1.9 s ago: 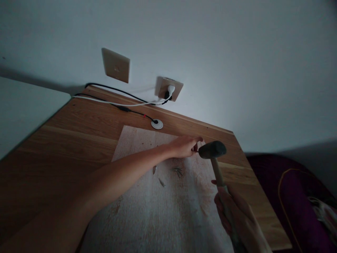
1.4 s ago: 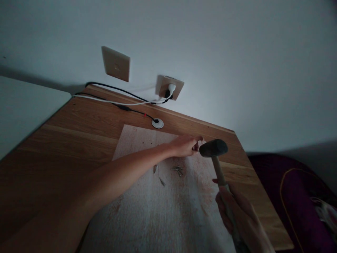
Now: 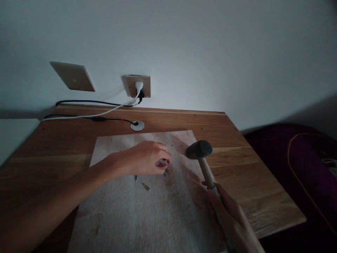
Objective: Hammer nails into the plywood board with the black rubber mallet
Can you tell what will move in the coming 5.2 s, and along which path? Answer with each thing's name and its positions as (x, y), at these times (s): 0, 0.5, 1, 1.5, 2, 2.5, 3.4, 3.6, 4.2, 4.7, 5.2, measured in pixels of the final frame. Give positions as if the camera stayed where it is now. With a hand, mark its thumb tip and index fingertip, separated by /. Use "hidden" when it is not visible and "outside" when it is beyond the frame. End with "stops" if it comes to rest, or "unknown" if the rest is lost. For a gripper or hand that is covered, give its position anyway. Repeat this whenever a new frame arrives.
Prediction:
black rubber mallet: (204, 167) (205, 168) (205, 168) (205, 167) (206, 167) (205, 167) (192, 156) (190, 156) (195, 153) (192, 155) (190, 156)
small metal nail: hidden hidden (162, 162) (172, 141) (173, 141) (174, 142) (174, 144) (174, 143) (174, 142) (174, 144) hidden
left hand: (162, 164)/(164, 169) (156, 164)/(160, 169) (157, 163)/(160, 168) (171, 142)/(172, 143) (171, 142)/(173, 144) (172, 144)/(174, 146) (169, 144)/(178, 138) stops
right hand: (208, 188)/(202, 184) (208, 189)/(201, 184) (209, 190)/(202, 183) (210, 188)/(201, 185) (209, 188)/(201, 184) (208, 189)/(200, 187) (196, 176)/(193, 175) (193, 176)/(191, 178) (198, 175)/(196, 173) (195, 175)/(193, 174) (194, 176)/(192, 174)

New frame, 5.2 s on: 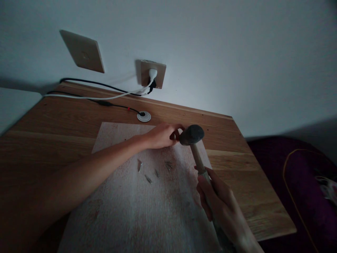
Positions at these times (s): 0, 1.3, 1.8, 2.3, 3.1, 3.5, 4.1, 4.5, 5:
black rubber mallet: (196, 155) (196, 155) (201, 166) stops
left hand: (173, 140)/(185, 134) (176, 141)/(185, 129) (171, 152)/(173, 157) (168, 158)/(169, 166) (165, 149)/(166, 154) (171, 134)/(171, 135) (169, 138)/(170, 140) stops
right hand: (199, 174)/(195, 172) (198, 175)/(193, 174) (204, 189)/(198, 183) (205, 190)/(198, 182) (206, 187)/(197, 182) unknown

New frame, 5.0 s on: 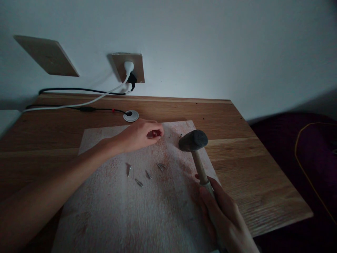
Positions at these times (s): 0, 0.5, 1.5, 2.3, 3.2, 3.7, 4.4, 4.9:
black rubber mallet: (197, 160) (197, 160) (198, 160) (178, 150) (181, 148) (178, 150) (177, 150) (188, 145)
left hand: (158, 136)/(159, 139) (156, 137)/(156, 140) (160, 137)/(163, 132) (156, 139)/(164, 129) stops
right hand: (201, 186)/(196, 177) (201, 185)/(194, 179) (201, 186)/(196, 178) (181, 175)/(182, 170) (181, 171)/(181, 168) (178, 173)/(179, 168) (177, 174)/(178, 171) (183, 171)/(184, 167)

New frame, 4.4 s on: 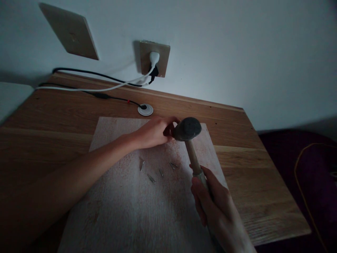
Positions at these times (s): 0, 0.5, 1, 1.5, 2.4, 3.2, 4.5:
black rubber mallet: (192, 151) (208, 148) (192, 151) (200, 149) (205, 163) (205, 166) (205, 166)
left hand: (169, 136)/(181, 128) (174, 137)/(181, 128) (169, 136)/(181, 128) (172, 137)/(181, 129) (170, 137)/(180, 127) (172, 170)/(178, 176) (170, 143)/(173, 147)
right hand: (193, 175)/(189, 172) (205, 174)/(198, 169) (192, 176)/(190, 171) (198, 175)/(195, 170) (207, 188)/(201, 184) (211, 192)/(202, 186) (214, 192)/(203, 184)

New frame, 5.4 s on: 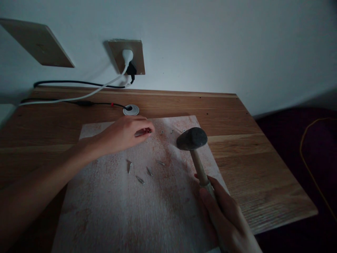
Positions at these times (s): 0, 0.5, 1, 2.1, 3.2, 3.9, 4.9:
black rubber mallet: (197, 160) (197, 160) (197, 160) (169, 146) (166, 147) (183, 143) (191, 140)
left hand: (149, 132)/(152, 135) (149, 132)/(152, 135) (152, 134)/(153, 136) (146, 136)/(153, 128) (145, 136)/(154, 127) (149, 135)/(156, 125) (148, 135)/(156, 124)
right hand: (201, 188)/(198, 179) (201, 188)/(196, 179) (201, 188)/(196, 179) (169, 172)/(172, 167) (167, 174)/(169, 170) (175, 180)/(179, 166) (182, 173)/(182, 163)

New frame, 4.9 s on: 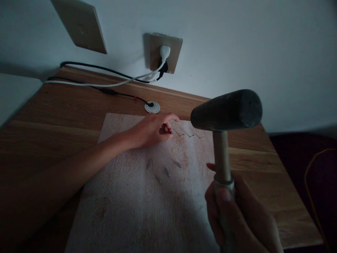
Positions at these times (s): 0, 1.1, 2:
black rubber mallet: (222, 149) (190, 151) (190, 151)
right hand: (215, 181)/(203, 169) (193, 178)/(188, 172) (192, 181)/(190, 168)

